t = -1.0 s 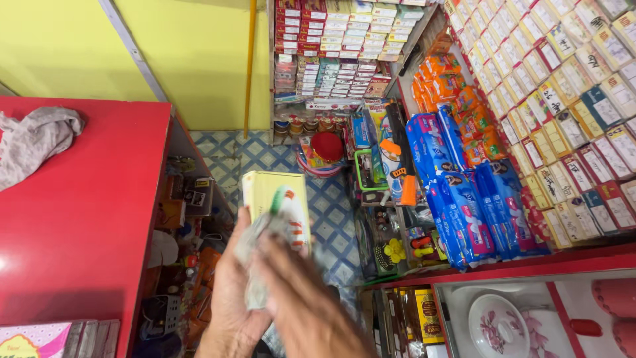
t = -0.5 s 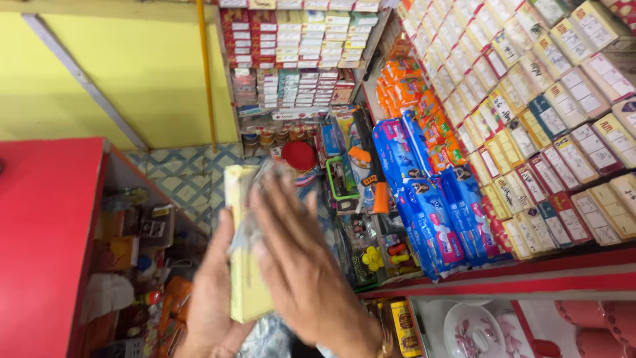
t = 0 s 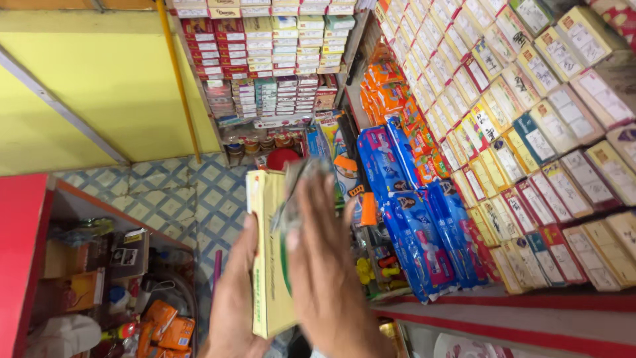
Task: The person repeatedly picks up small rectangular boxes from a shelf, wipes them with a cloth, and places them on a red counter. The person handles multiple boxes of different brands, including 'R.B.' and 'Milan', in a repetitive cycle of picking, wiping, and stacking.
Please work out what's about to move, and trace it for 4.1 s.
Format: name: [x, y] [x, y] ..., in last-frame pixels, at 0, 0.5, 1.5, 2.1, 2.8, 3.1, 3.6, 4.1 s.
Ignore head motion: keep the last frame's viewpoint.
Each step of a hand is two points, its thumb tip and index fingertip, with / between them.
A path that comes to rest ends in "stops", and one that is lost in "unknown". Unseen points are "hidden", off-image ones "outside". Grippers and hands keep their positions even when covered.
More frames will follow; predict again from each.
yellow A.M. bangle box: [272, 254] [280, 126] [270, 60] [265, 77] [274, 64] [269, 65] [271, 23] [261, 60]
grey patterned wiping cloth: [298, 194] [298, 108] [297, 15] outside outside [303, 15] outside outside
left hand: [244, 225]/[285, 210] [273, 79]/[305, 95] [255, 25]/[284, 37] [243, 22]/[279, 27] [271, 34]/[287, 38] [248, 14]/[275, 25] outside [257, 50]/[258, 19]
right hand: [293, 245]/[307, 190] [295, 132]/[299, 108] [297, 55]/[294, 23] [277, 35]/outside [292, 21]/outside [304, 45]/[297, 20] [297, 36]/outside outside

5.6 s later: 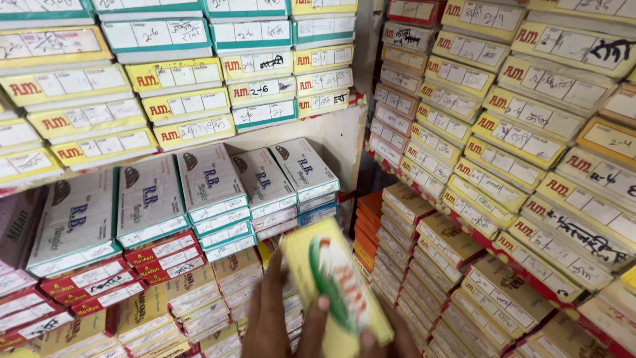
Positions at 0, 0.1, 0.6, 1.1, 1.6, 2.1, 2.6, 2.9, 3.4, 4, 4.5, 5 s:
yellow A.M. bangle box: [333, 288] [337, 243] [273, 172] [263, 169] [274, 181] [274, 181] hidden hidden hidden hidden hidden hidden
grey patterned wiping cloth: hidden [350, 329] [290, 240] [291, 258] outside outside hidden hidden hidden hidden hidden hidden
left hand: [316, 296]/[274, 250] [303, 256]/[281, 216] [262, 203]/[260, 175] [266, 200]/[244, 166] outside/[258, 336] outside unknown
right hand: [355, 288]/[357, 264] [358, 263]/[362, 242] [281, 191]/[288, 171] [280, 204]/[296, 179] outside/[270, 350] outside unknown

